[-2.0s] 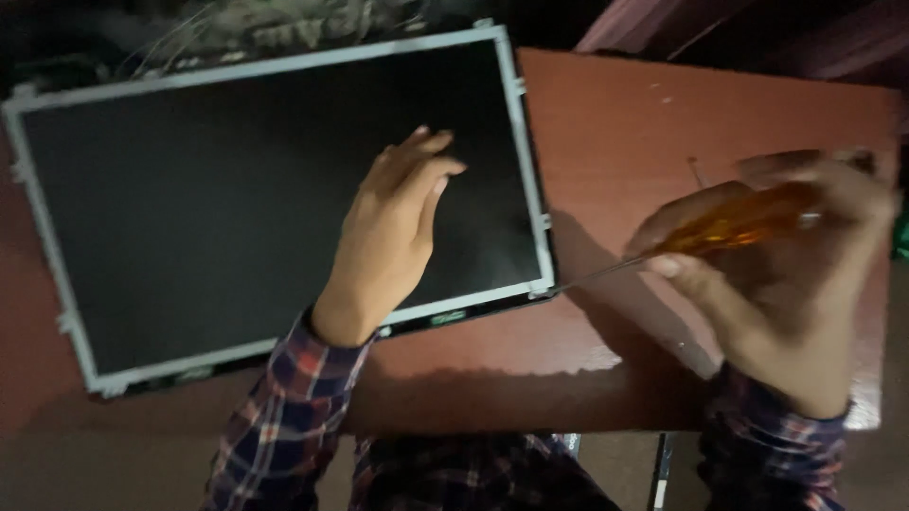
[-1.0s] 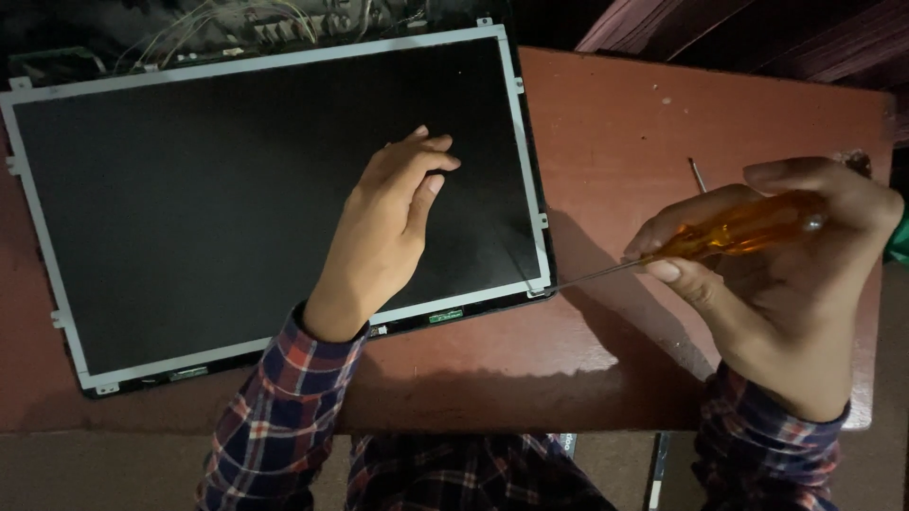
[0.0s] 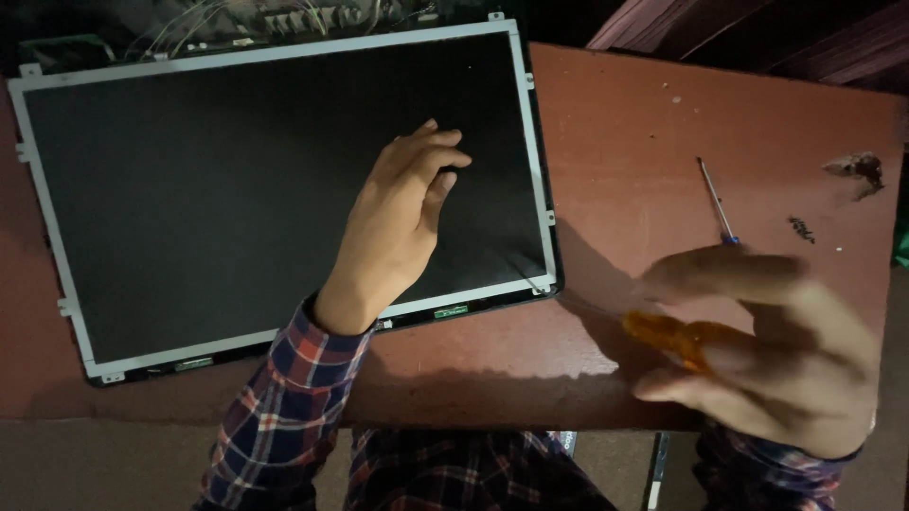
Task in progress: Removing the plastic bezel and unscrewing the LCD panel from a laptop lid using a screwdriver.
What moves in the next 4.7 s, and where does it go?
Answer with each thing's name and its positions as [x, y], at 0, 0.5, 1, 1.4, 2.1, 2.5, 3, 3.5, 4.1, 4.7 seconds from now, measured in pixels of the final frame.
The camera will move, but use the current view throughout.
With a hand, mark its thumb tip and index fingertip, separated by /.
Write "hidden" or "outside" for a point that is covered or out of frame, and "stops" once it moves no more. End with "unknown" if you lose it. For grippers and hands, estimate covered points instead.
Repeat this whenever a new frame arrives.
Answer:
orange-handled screwdriver: [679, 341] [691, 324] [685, 324] [681, 324] [683, 350] [683, 380] [638, 328] [636, 317] [664, 340] [657, 335]
left hand: [449, 178]/[466, 163] [478, 179]/[489, 161] [747, 329]/[834, 336] [758, 394]/[846, 354] [761, 302]/[742, 385] [800, 428]/[860, 429] [789, 422]/[764, 352] [760, 341]/[710, 356] [751, 382]/[818, 392] [733, 433]/[837, 379]
right hand: [640, 388]/[697, 349] [658, 346]/[709, 294] [740, 346]/[761, 333] [701, 330]/[740, 347] [654, 340]/[652, 343] [631, 361]/[627, 351] [642, 338]/[637, 316] [637, 368]/[639, 308] [687, 377]/[637, 350] [645, 338]/[636, 316]

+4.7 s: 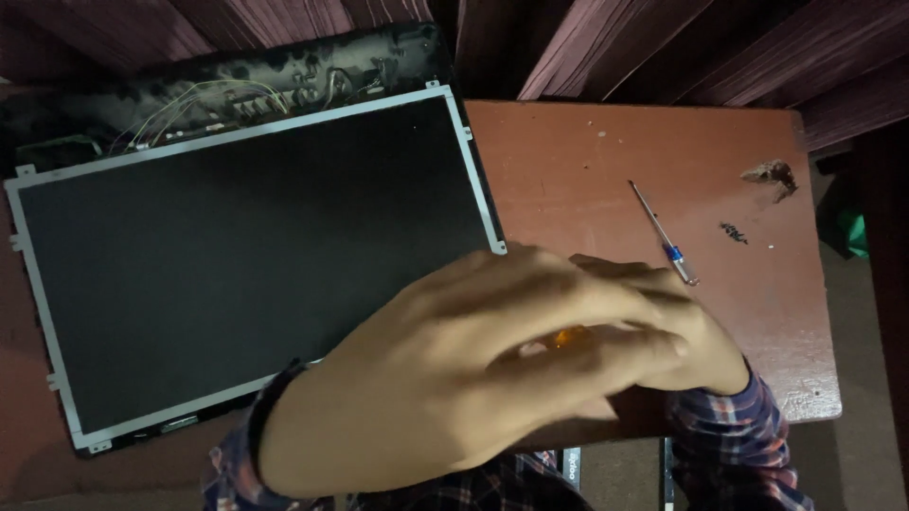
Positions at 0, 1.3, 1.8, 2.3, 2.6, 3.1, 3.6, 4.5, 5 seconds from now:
orange-handled screwdriver: [565, 339] [589, 362] [568, 339] [583, 356] [571, 343] [591, 362] [588, 382] [587, 375] [578, 378]
left hand: [616, 409]/[653, 349] [625, 380]/[576, 360] [598, 372]/[665, 357] [640, 407]/[585, 333] [593, 384]/[656, 363] [624, 400]/[593, 349] [606, 415]/[612, 405] [615, 416]/[616, 395] [611, 430]/[650, 365]
right hand: [572, 345]/[564, 327] [570, 388]/[563, 335] [566, 357]/[552, 340] [561, 361]/[573, 324] [587, 352]/[587, 345] [576, 384]/[578, 346] [584, 372]/[570, 314] [576, 379]/[567, 306] [561, 364]/[569, 310]

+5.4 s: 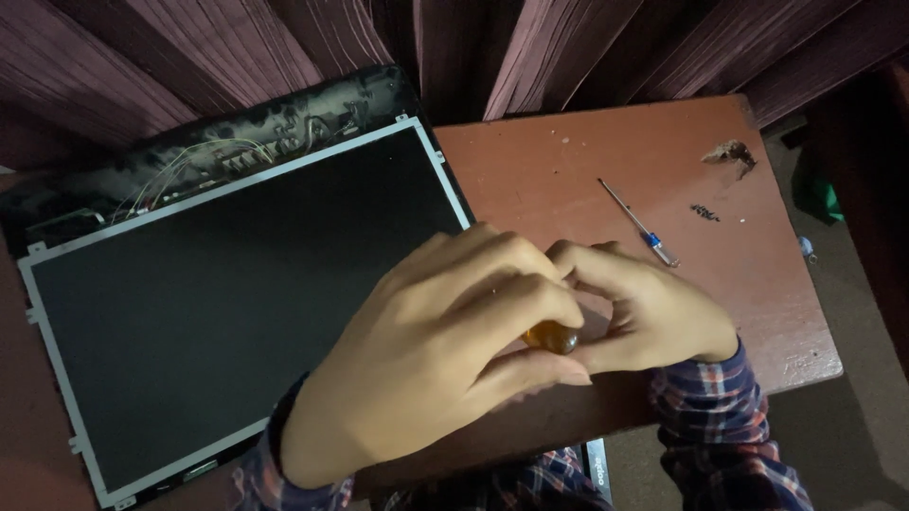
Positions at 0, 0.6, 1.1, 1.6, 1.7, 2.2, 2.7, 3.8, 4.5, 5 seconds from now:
orange-handled screwdriver: [548, 336] [562, 353] [550, 338] [560, 350] [556, 343] [556, 356] [541, 335] [563, 331] [567, 332] [563, 318]
left hand: [587, 365]/[557, 334] [564, 362]/[605, 341] [602, 378]/[553, 325] [571, 366]/[584, 340] [581, 365]/[570, 332] [583, 386]/[604, 335] [600, 380]/[550, 313] [579, 349]/[586, 307] [588, 354]/[570, 315] [615, 408]/[555, 285]
right hand: [548, 370]/[540, 312] [551, 350]/[543, 341] [540, 354]/[545, 319] [557, 352]/[544, 337] [551, 361]/[547, 345] [560, 344]/[546, 301] [539, 348]/[538, 277] [558, 345]/[553, 253] [563, 338]/[563, 277] [557, 331]/[557, 290]

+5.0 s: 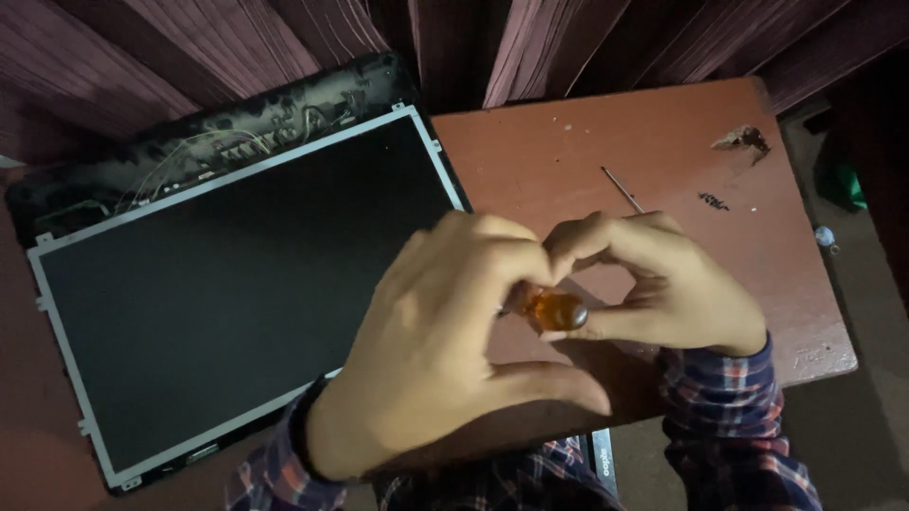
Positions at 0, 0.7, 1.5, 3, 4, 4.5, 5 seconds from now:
orange-handled screwdriver: [550, 309] [583, 281] [586, 288] [559, 306] [558, 296] [563, 291] [565, 290]
left hand: [598, 404]/[540, 276] [491, 312]/[491, 307] [490, 305]/[487, 304] [479, 308]/[487, 305] stops
right hand: [546, 323]/[546, 281] [585, 304]/[566, 261] [593, 313]/[570, 267] [556, 349]/[531, 331] [554, 315]/[542, 312] [556, 306]/[552, 307] [559, 305]/[548, 305]

